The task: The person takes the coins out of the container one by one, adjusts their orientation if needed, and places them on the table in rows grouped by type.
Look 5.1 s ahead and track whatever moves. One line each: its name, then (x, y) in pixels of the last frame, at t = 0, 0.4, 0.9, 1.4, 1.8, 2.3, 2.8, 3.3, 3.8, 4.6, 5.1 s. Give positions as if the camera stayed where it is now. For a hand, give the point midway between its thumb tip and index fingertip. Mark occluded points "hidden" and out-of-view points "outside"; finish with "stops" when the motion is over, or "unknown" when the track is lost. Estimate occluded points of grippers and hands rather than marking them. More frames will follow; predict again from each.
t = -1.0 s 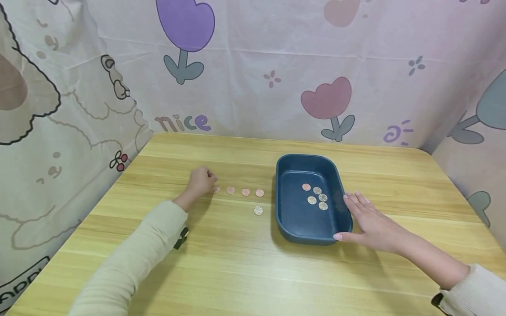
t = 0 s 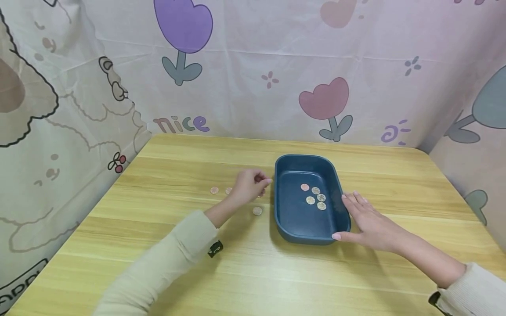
silver coin: (310, 200) (310, 200) (310, 200) (311, 200) (311, 201) (310, 202) (305, 194) (284, 187) (258, 192) (243, 210) (243, 211)
left hand: (266, 184) (294, 187) (309, 195) (307, 201) (307, 204) (302, 197) (297, 193) (276, 188) (250, 193) (233, 213) (233, 210)

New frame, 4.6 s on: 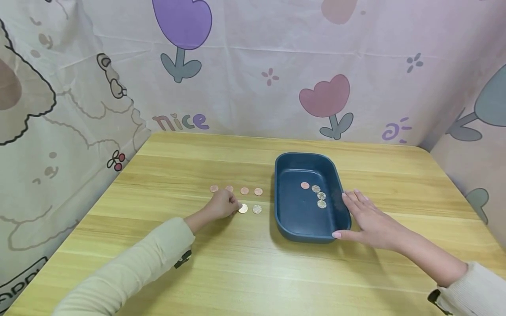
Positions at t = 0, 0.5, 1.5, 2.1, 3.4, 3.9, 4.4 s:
left hand: (232, 211) (232, 208) (282, 179) (312, 185) (319, 203) (315, 203) (311, 208)

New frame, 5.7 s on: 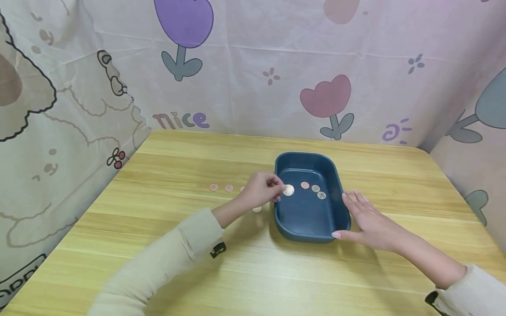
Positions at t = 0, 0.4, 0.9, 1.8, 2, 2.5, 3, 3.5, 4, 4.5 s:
silver coin: (288, 190) (260, 192) (235, 197) (227, 208) stops
left hand: (280, 191) (253, 192) (225, 199) (214, 211) (217, 203) (245, 183) (276, 182) (304, 183) (315, 190) (318, 196)

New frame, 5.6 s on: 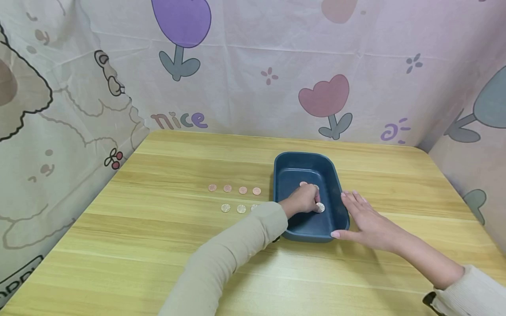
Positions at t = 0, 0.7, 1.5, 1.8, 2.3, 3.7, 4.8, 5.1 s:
silver coin: (319, 207) (320, 203) (281, 194) (264, 195) (237, 194) (206, 206) stops
left hand: (316, 210) (313, 204) (274, 195) (257, 195) (227, 197) (196, 206) (280, 178) (294, 178)

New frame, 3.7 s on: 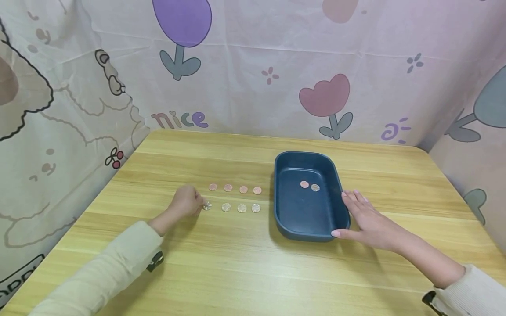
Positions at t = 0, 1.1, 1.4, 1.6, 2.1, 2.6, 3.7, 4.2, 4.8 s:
copper coin: (304, 184) (304, 184) (304, 184) (304, 184) (304, 184) (305, 185) (315, 198) (314, 191) (296, 186)
left hand: (196, 206) (281, 178) (295, 177) (300, 175) (307, 179) (302, 184) (308, 198) (306, 191) (289, 185)

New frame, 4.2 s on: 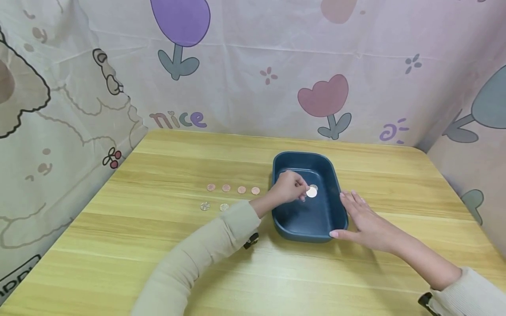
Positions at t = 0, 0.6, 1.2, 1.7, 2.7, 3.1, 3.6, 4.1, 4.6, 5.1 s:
copper coin: (311, 191) (294, 186) (262, 180) (232, 180) (194, 187) stops
left hand: (304, 192) (287, 185) (255, 181) (224, 181) (182, 189) (181, 189) (188, 174) (214, 167) (240, 168) (273, 175)

